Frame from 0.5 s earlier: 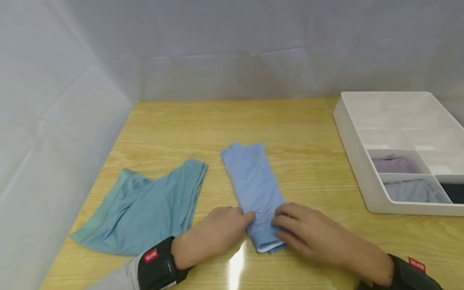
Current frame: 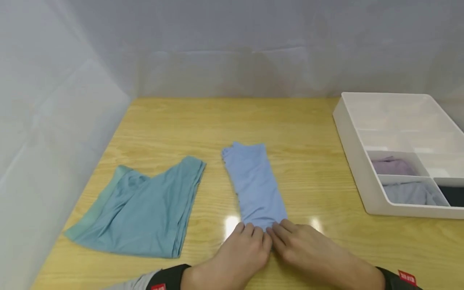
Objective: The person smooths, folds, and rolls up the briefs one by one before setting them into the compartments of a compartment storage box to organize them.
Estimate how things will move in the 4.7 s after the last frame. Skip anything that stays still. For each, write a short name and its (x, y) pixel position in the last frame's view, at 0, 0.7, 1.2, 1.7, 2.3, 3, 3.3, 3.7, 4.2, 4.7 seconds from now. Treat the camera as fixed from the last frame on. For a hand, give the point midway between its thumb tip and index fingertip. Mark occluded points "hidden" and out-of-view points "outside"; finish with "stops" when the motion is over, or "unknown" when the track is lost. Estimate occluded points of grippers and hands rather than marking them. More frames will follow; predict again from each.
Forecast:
light blue briefs: (256, 190) (256, 186) (255, 182) (255, 183) (267, 187) (265, 187) (258, 189) (257, 198) stops
left hand: (256, 236) (247, 229) (247, 214) (248, 222) (246, 211) (241, 212) (241, 217) (243, 219) (244, 208) (239, 212)
right hand: (268, 233) (261, 222) (260, 212) (265, 220) (257, 212) (261, 215) (260, 220) (256, 213) (262, 209) (264, 214)

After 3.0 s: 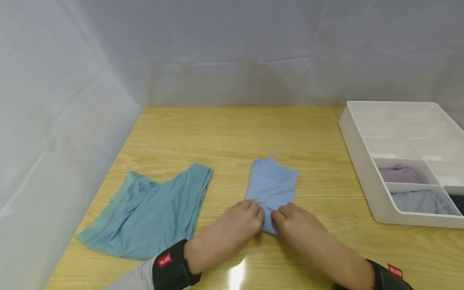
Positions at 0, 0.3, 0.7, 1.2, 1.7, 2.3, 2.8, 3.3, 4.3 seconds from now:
light blue briefs: (271, 193) (265, 195) (263, 204) (264, 200) (265, 201) (265, 213) (267, 227) (267, 230) (270, 210)
left hand: (247, 218) (248, 223) (249, 225) (250, 213) (245, 218) (246, 233) (252, 218) (251, 226) (246, 195)
right hand: (267, 221) (266, 226) (263, 219) (269, 215) (271, 220) (267, 234) (267, 224) (264, 231) (258, 197)

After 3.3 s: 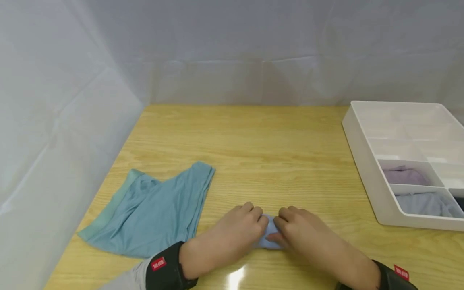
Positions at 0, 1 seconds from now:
light blue briefs: (269, 230) (273, 210)
left hand: (252, 226) (248, 195)
right hand: (266, 231) (260, 197)

